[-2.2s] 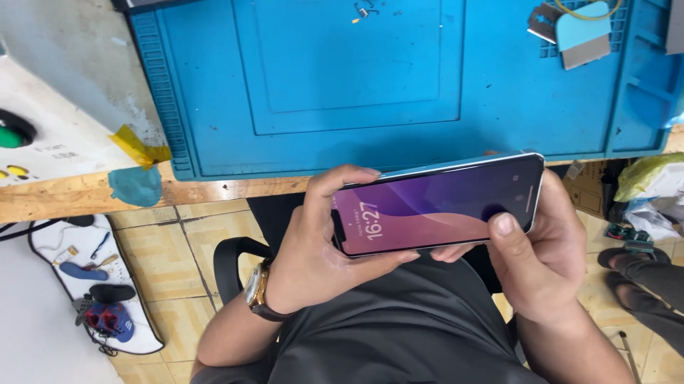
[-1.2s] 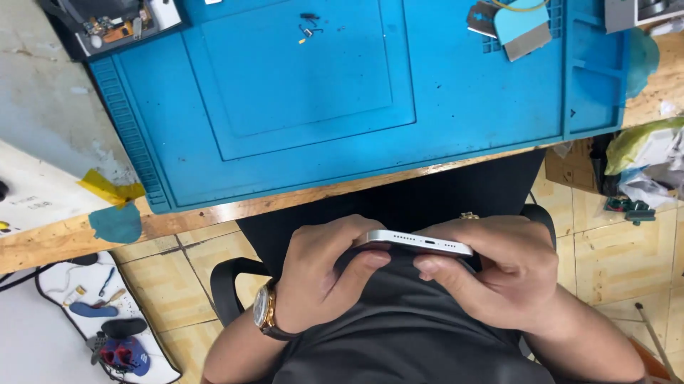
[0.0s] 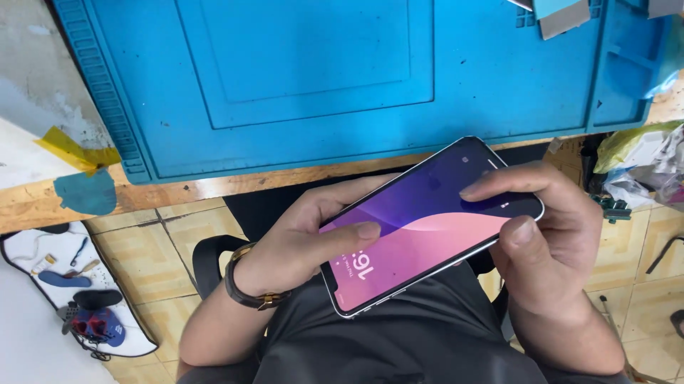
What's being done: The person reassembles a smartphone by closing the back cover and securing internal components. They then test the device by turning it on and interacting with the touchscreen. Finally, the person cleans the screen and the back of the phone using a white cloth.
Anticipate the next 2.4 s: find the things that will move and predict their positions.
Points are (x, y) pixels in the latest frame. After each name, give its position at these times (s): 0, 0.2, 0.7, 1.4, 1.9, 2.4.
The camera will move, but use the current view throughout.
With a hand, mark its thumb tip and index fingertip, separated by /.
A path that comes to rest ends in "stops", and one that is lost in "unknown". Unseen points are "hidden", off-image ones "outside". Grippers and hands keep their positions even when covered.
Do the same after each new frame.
smartphone: (422, 225) (422, 223) (411, 221) (359, 210) (346, 215) (343, 225)
left hand: (379, 228)/(408, 176) (373, 229)/(405, 178) (340, 235)/(389, 178) (303, 243)/(297, 185) (275, 288)/(277, 206) (251, 244)/(276, 250)
right hand: (518, 220)/(479, 191) (513, 219)/(481, 192) (500, 208)/(482, 189) (396, 241)/(409, 207) (361, 259)/(363, 254) (395, 255)/(396, 233)

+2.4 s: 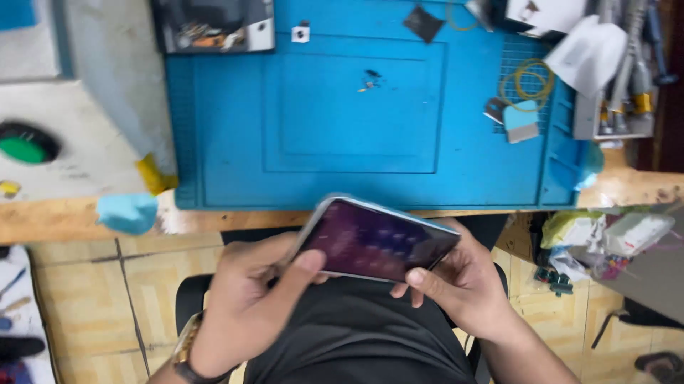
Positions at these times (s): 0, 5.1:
smartphone: (376, 242) (351, 146)
left hand: (313, 246)/(322, 258) (348, 180)/(329, 124)

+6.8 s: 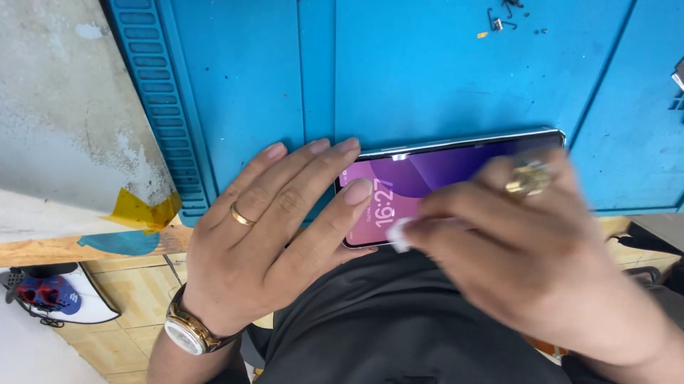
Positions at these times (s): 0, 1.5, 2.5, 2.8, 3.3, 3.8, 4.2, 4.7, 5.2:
smartphone: (447, 183) (450, 209) (448, 225) (438, 225) (427, 219) (411, 216) (400, 209) (397, 197) (401, 203)
small white cloth: (401, 235) (451, 245) (462, 251) (429, 252) (410, 256) (386, 260) (366, 264) hidden hidden
left hand: (384, 246)/(362, 184) (381, 267)/(368, 186) (376, 285)/(372, 189) (372, 283)/(371, 194) (376, 225)/(375, 207) (370, 225)/(369, 208) (364, 216)/(365, 203) (363, 215)/(360, 187) (371, 213)/(365, 192)
right hand: (413, 220)/(420, 239) (466, 252)/(466, 240) (463, 261)/(468, 246) (431, 251)/(449, 248) (411, 259)/(433, 260) (354, 243)/(385, 263) (356, 244)/(379, 261) (353, 244)/(365, 247) (352, 240)/(389, 258)

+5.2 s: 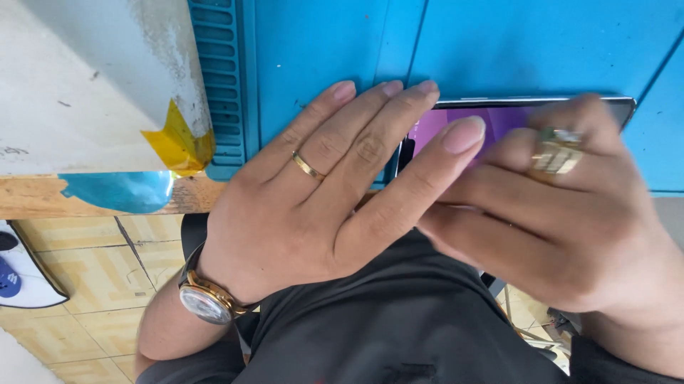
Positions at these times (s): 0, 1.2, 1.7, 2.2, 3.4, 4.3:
smartphone: (504, 144) (485, 159) (498, 155) (558, 121) (547, 107) (544, 103)
small white cloth: hidden hidden (439, 148) (404, 166) (448, 86) (493, 76)
left hand: (451, 161)/(470, 127) (436, 166)/(459, 129) (408, 157)/(428, 100) unknown
right hand: (423, 193)/(458, 215) (446, 207)/(472, 214) (439, 157)/(437, 150) (420, 165)/(413, 156) (482, 85)/(452, 94) (503, 85)/(486, 80)

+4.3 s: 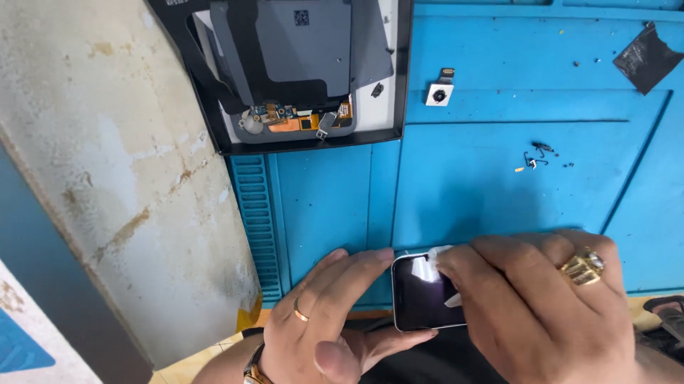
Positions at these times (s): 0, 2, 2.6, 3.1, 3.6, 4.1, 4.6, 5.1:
smartphone: (470, 288) (506, 264) (510, 275) (506, 279) (513, 282) (514, 279) (520, 299) (532, 308)
small white cloth: (439, 258) (545, 274) (599, 240) (597, 244) (560, 244) (584, 244) (493, 253) (613, 248)
left hand: (425, 328)/(359, 267) (456, 300)/(440, 255) (476, 319)/(455, 268) (477, 324)/(456, 272) (481, 322)/(464, 271) (470, 325)/(459, 288) (471, 336)/(438, 297) (475, 337)/(434, 294)
right hand: (445, 269)/(436, 257) (542, 317)/(544, 270) (604, 267)/(587, 242) (604, 288)/(590, 245) (591, 259)/(569, 246) (583, 247)/(581, 248) (524, 246)/(519, 251) (610, 237)/(605, 249)

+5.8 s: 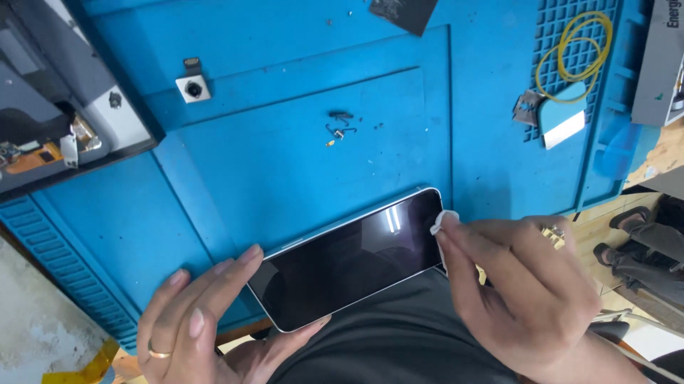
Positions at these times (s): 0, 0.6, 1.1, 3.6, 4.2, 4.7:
smartphone: (347, 260) (335, 264) (337, 265) hidden hidden (339, 277)
small white cloth: (445, 223) (444, 223) (452, 243) (421, 174) (426, 171) (432, 183)
left hand: (326, 320)/(201, 299) (200, 313)/(240, 262) (213, 326)/(238, 268) unknown
right hand: (440, 214)/(443, 222) (439, 225)/(445, 219) (458, 232)/(464, 228) (455, 199)/(430, 165) (434, 187)/(441, 178) (461, 216)/(442, 174)

